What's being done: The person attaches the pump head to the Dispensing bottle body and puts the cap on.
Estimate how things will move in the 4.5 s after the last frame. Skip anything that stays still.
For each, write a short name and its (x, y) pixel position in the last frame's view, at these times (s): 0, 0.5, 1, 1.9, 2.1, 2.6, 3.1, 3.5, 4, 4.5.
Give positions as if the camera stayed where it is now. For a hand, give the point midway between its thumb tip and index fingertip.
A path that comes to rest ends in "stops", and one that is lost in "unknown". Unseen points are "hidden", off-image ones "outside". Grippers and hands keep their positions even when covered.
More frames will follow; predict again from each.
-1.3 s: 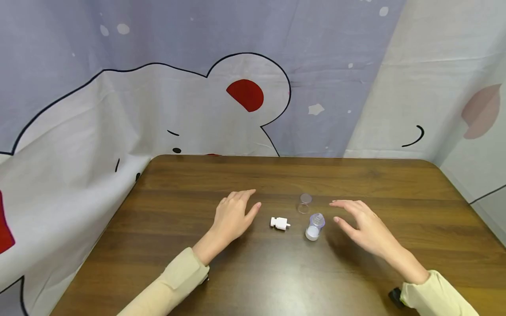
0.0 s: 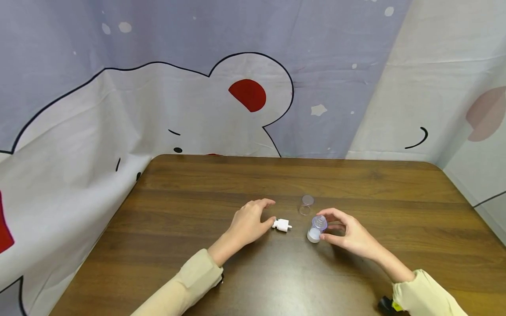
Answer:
white pump head: (281, 226) (281, 226) (281, 226) (282, 225) (282, 225) (282, 224) (283, 223) (286, 219) (288, 215) (293, 209)
left hand: (274, 209) (277, 217) (279, 223) (281, 224) (281, 224) (281, 223) (282, 222) (285, 218) (289, 214) (296, 208)

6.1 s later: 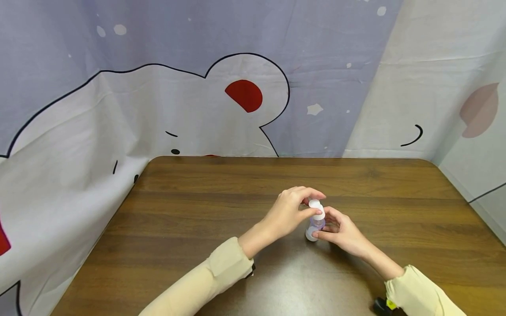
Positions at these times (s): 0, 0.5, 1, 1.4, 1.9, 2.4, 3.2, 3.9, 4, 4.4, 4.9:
left hand: (321, 204) (326, 205) (326, 206) (327, 209) (326, 212) (324, 213) (325, 214) (326, 208) (325, 209) stops

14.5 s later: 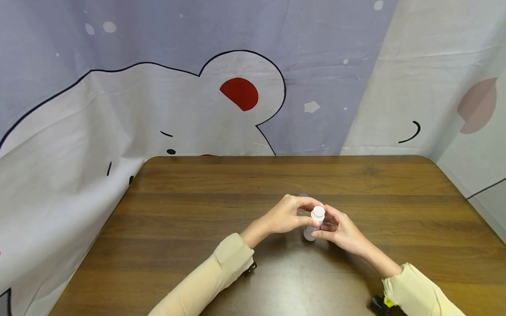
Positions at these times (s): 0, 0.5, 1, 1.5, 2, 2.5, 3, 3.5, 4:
left hand: (320, 216) (321, 214) (312, 194) (308, 194) (307, 196) (308, 199) (306, 201) (305, 202) (303, 195)

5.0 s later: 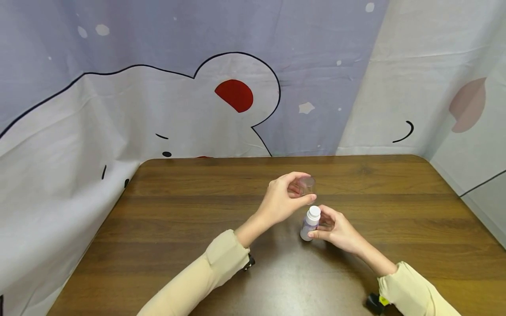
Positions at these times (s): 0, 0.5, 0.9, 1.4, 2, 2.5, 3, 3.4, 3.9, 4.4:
clear plastic cap: (306, 189) (313, 193) (316, 200) (315, 205) (315, 209) stops
left hand: (311, 186) (316, 192) (318, 200) (317, 205) (317, 208) (317, 211) stops

